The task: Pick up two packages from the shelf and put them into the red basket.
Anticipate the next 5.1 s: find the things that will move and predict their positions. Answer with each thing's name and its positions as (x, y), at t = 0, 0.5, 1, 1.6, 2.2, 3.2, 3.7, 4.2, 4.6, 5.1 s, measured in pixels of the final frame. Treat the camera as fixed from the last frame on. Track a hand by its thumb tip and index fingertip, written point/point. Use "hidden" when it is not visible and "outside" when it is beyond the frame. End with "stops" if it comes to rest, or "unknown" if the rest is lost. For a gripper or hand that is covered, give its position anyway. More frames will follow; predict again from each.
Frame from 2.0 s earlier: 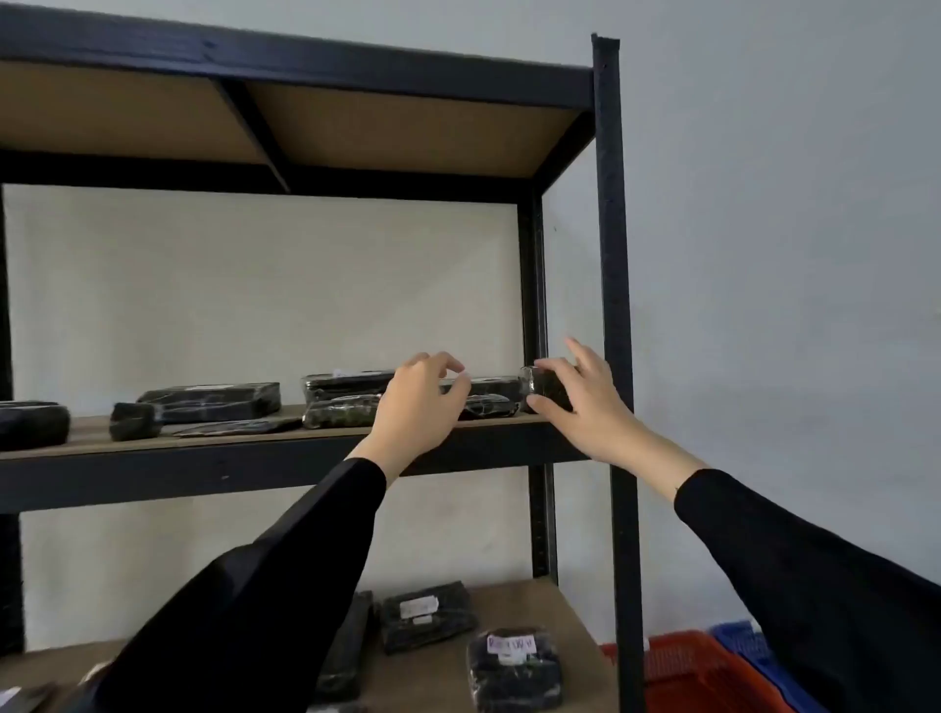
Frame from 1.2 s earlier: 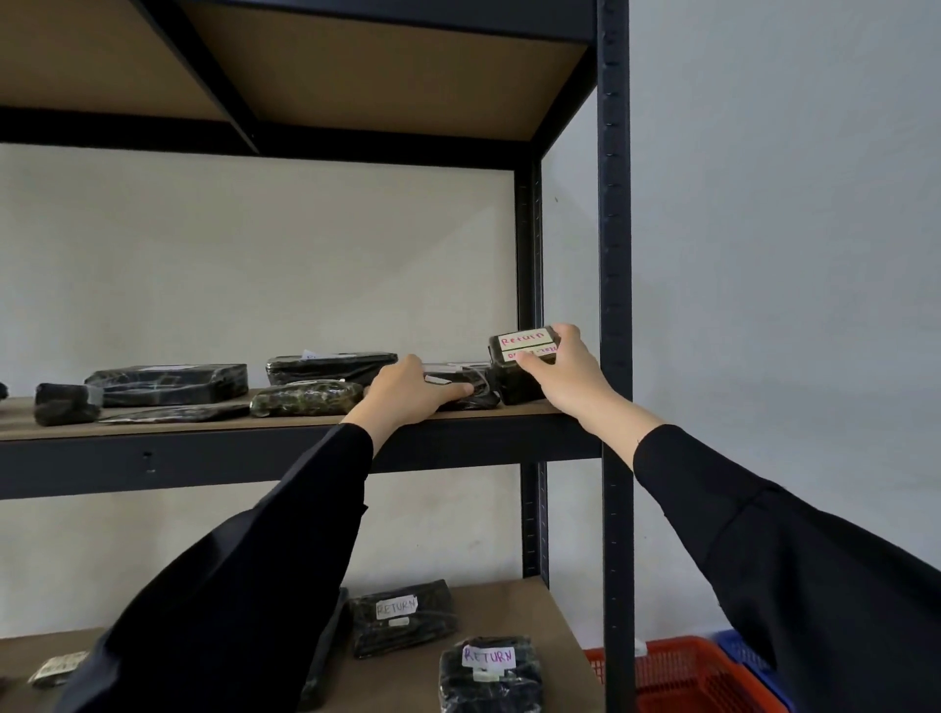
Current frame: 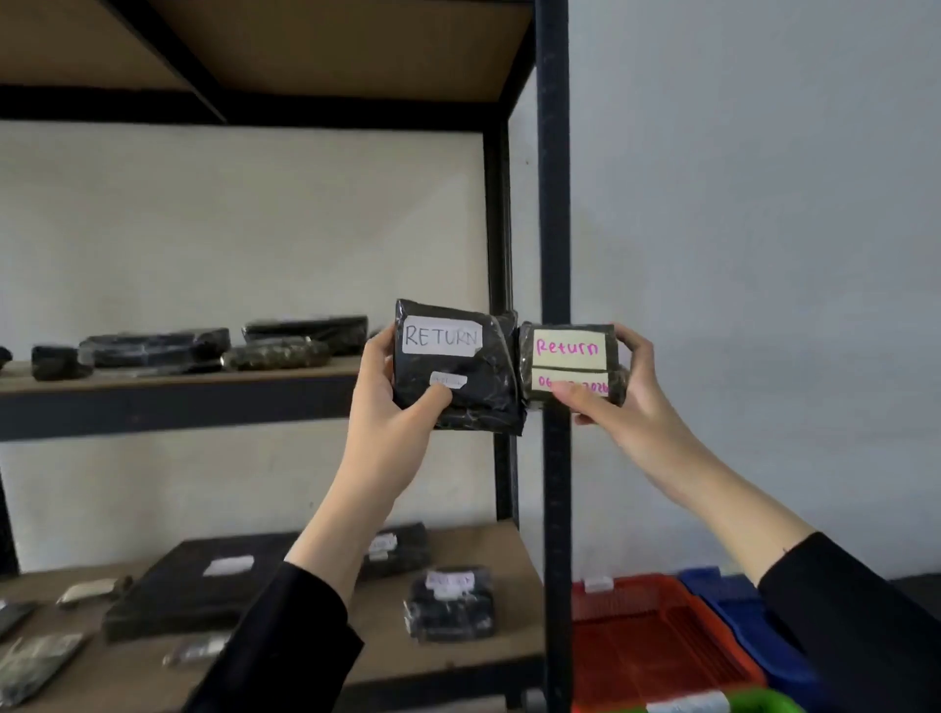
small black pouch with white RETURN label: (456, 368) (714, 620) (670, 626) (607, 618) (606, 626) (707, 634) hidden hidden hidden hidden
small black box with yellow Return and date labels: (570, 366) (778, 596) (725, 620) (645, 607) (647, 604) (728, 623) hidden hidden hidden hidden
left hand: (444, 381)/(418, 322) (707, 635)/(666, 570) (665, 629)/(633, 595) (607, 627)/(580, 609) (601, 633)/(579, 621) (650, 633)/(629, 616) (490, 538)/(468, 515) (263, 327)/(271, 320) (268, 298)/(253, 305) (281, 319)/(257, 311)
right hand: (556, 390)/(592, 325) (781, 622)/(778, 565) (721, 624)/(738, 613) (650, 614)/(659, 589) (649, 620)/(654, 592) (719, 627)/(701, 603) (620, 555)/(590, 517) (397, 337)/(393, 326) (439, 306)/(452, 305) (448, 328)/(474, 312)

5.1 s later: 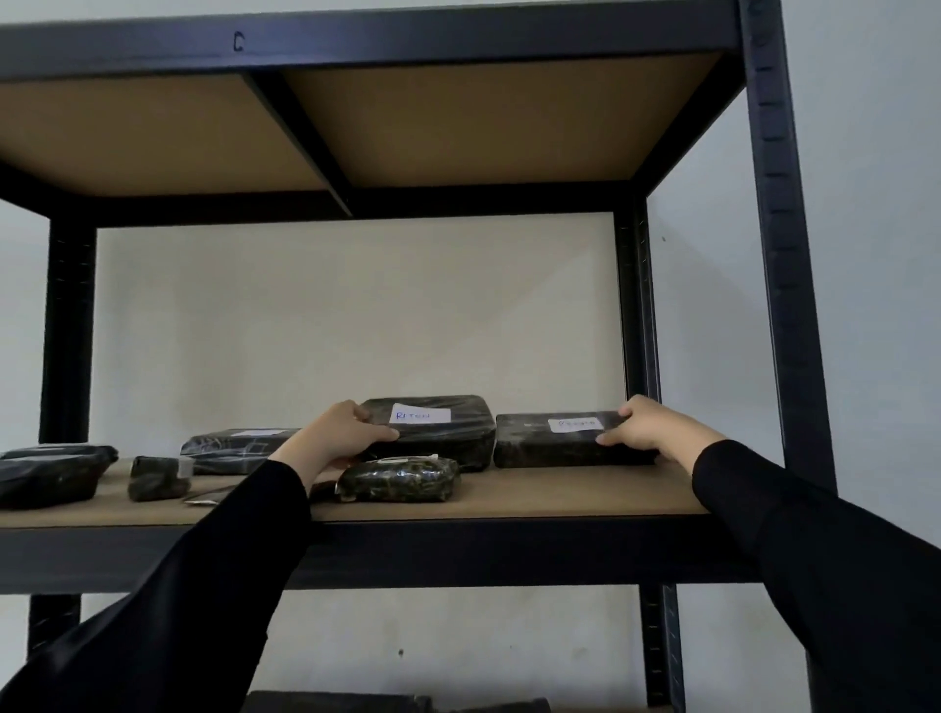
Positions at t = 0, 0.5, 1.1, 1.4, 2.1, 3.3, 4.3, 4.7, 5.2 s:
long flat black box with white label: (573, 438) (574, 431) (571, 447) (597, 449) stops
thin black envelope package with white label: (213, 497) (213, 497) (213, 497) (213, 497) (267, 487) (250, 477) outside outside outside
olive-black taped package with RETURN label: (398, 479) (398, 479) (398, 479) (398, 479) (369, 467) (452, 472) outside outside outside
left hand: (400, 428)/(370, 417) (400, 448)/(365, 413) (398, 416)/(370, 440) (351, 397)/(340, 416) (259, 469)/(206, 473) (195, 464)/(205, 433) outside outside outside
right hand: (595, 440)/(621, 419) (602, 452)/(634, 404) (600, 427)/(632, 428) (543, 396)/(557, 386) (362, 450)/(403, 456) (455, 499)/(484, 393) outside outside outside

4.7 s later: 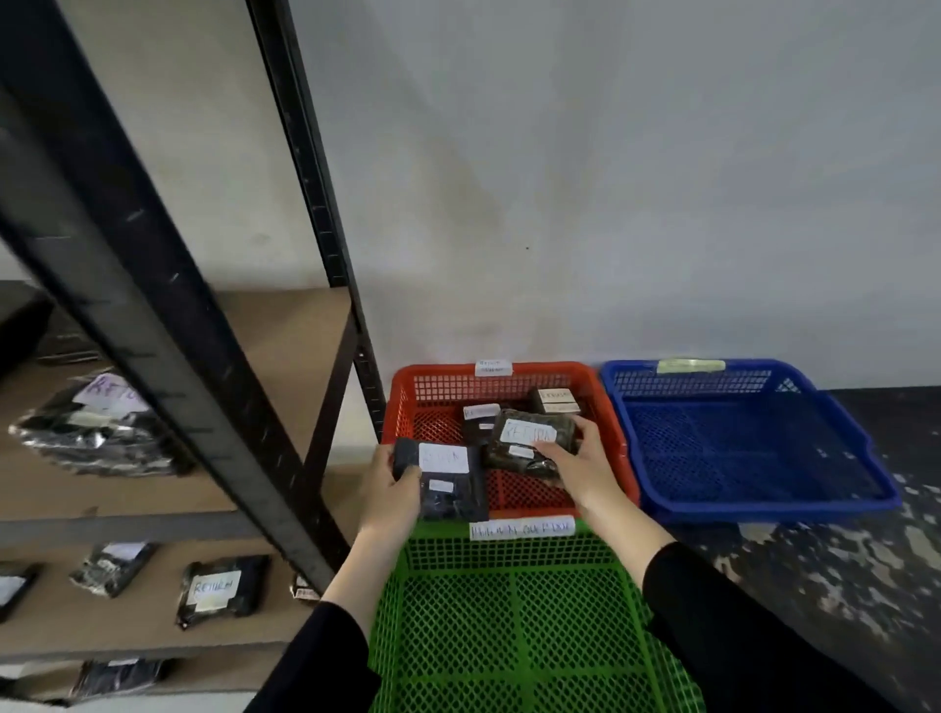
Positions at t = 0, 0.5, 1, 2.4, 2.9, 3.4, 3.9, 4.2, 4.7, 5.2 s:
olive-black taped package with RETURN label: (531, 442) (455, 418) (436, 425) (434, 426) (434, 426) (434, 426) hidden hidden hidden hidden
left hand: (411, 466)/(414, 448) (431, 469)/(433, 456) (438, 490)/(431, 454) (456, 477)/(450, 454) (346, 667)/(349, 629) outside unknown
right hand: (536, 444)/(556, 417) (451, 410)/(476, 413) (431, 427)/(449, 417) (524, 496)/(537, 521) (471, 635)/(466, 595) outside unknown

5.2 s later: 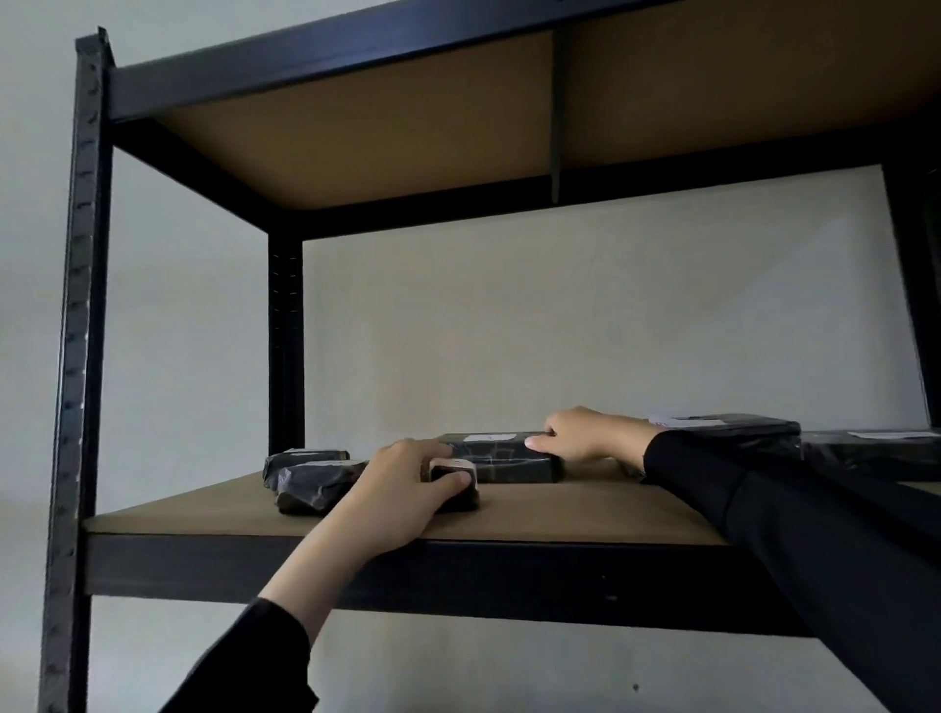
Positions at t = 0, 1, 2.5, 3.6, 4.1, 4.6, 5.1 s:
medium black box in shiny wrap: (500, 456) (491, 452) (528, 459) (528, 459) (528, 459) hidden hidden
black pouch with wide RETURN label and small sticker: (301, 462) (301, 462) (293, 459) (249, 404) outside hidden hidden
lumpy black package with RETURN label: (318, 488) (318, 488) (320, 482) (335, 464) hidden hidden hidden
left hand: (469, 466)/(456, 439) (464, 470)/(446, 450) (308, 447)/(288, 467) (269, 416)/(236, 392) outside unknown
right hand: (527, 433)/(565, 448) (522, 444)/(527, 415) (321, 492)/(357, 462) (350, 470)/(368, 389) unknown

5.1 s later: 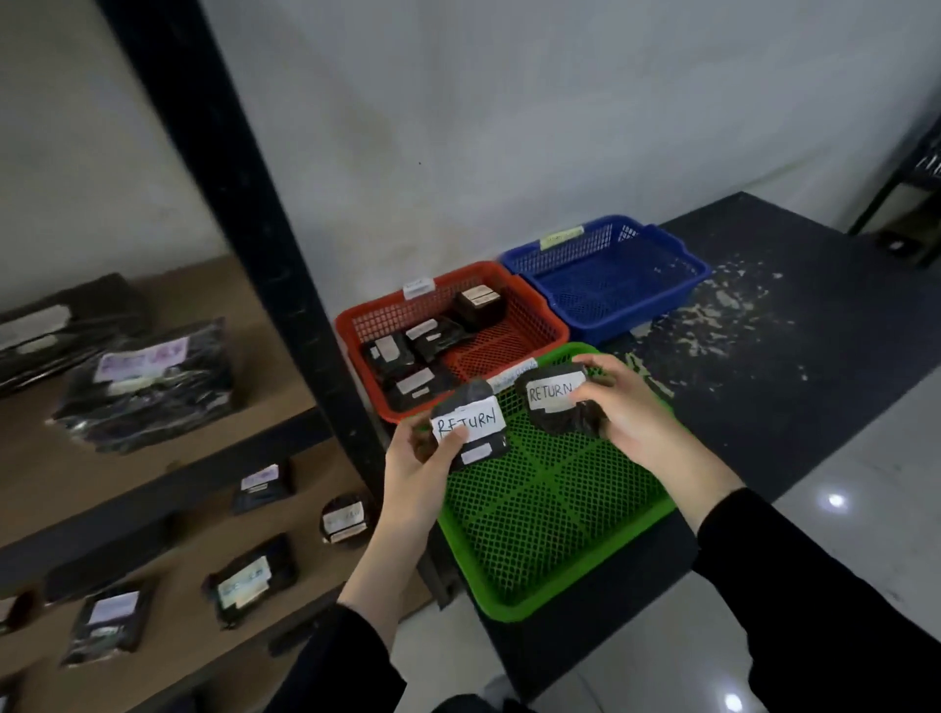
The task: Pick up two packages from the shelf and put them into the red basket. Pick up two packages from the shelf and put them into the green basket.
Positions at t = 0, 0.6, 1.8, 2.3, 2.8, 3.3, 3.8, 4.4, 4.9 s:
black pouch with wide RETURN label and small sticker: (469, 425) (468, 355) stops
lumpy black package with RETURN label: (560, 398) (503, 329) (513, 346) stops
left hand: (463, 426)/(443, 415) (469, 343)/(447, 356) (463, 360)/(447, 366) (475, 357)/(465, 349) (369, 513)/(367, 501) (30, 558)/(30, 539) outside (38, 342)/outside (32, 338)/outside
right hand: (568, 398)/(565, 363) (509, 330)/(484, 319) (523, 352)/(498, 327) (523, 344)/(507, 329) (468, 459)/(445, 432) (190, 520)/(154, 470) (134, 355)/(215, 304) (143, 372)/(203, 313) (151, 380)/(190, 306)

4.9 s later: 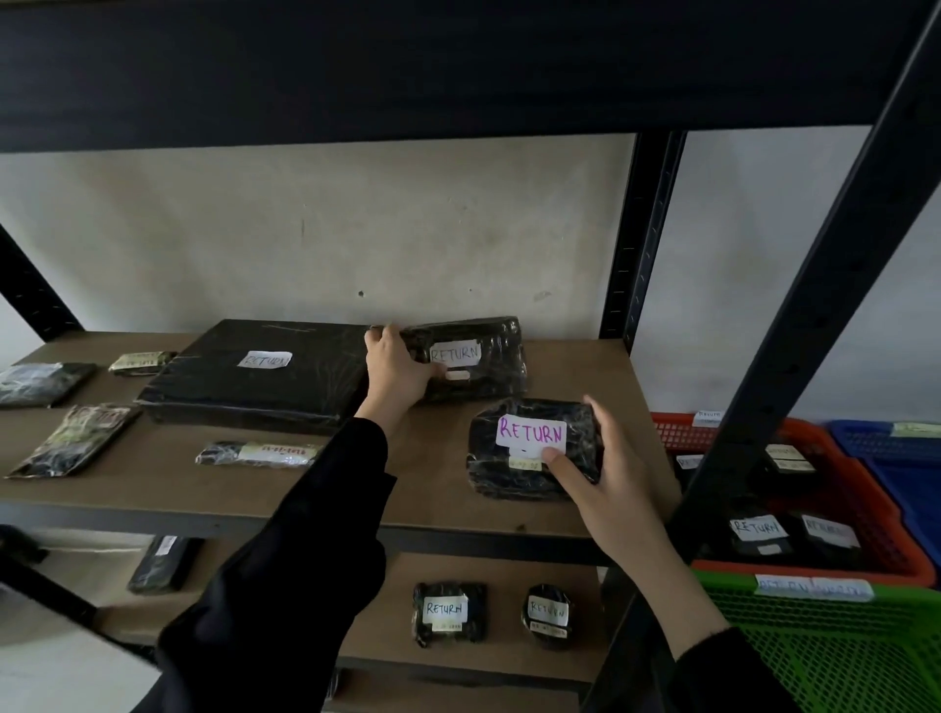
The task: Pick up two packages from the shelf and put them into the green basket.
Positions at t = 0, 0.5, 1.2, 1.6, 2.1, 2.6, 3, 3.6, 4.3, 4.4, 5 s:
flat glossy black package with white RETURN label: (462, 360) (419, 418) outside (774, 711) (787, 667) (768, 669) (764, 669) (762, 685) (762, 685) (762, 685) hidden
bulky black package with pink RETURN writing: (534, 447) (535, 524) outside outside (869, 662) (859, 663) (853, 664) (853, 639) (853, 639) (853, 639) hidden
left hand: (448, 365)/(398, 327) (381, 426)/(340, 390) outside/(530, 657) (734, 685)/(678, 619) (761, 652)/(706, 597) (789, 693)/(705, 606) (788, 693)/(719, 626) outside/(757, 676) outside/(236, 698) (168, 711)/(192, 689) (31, 445)/(34, 442)
right hand: (542, 451)/(579, 395) (550, 536)/(583, 457) outside outside (930, 661)/outside (893, 679)/(935, 632) (876, 692)/(897, 647) outside/(862, 678) outside/(356, 681) (311, 680)/(305, 646) (304, 451)/(302, 444)

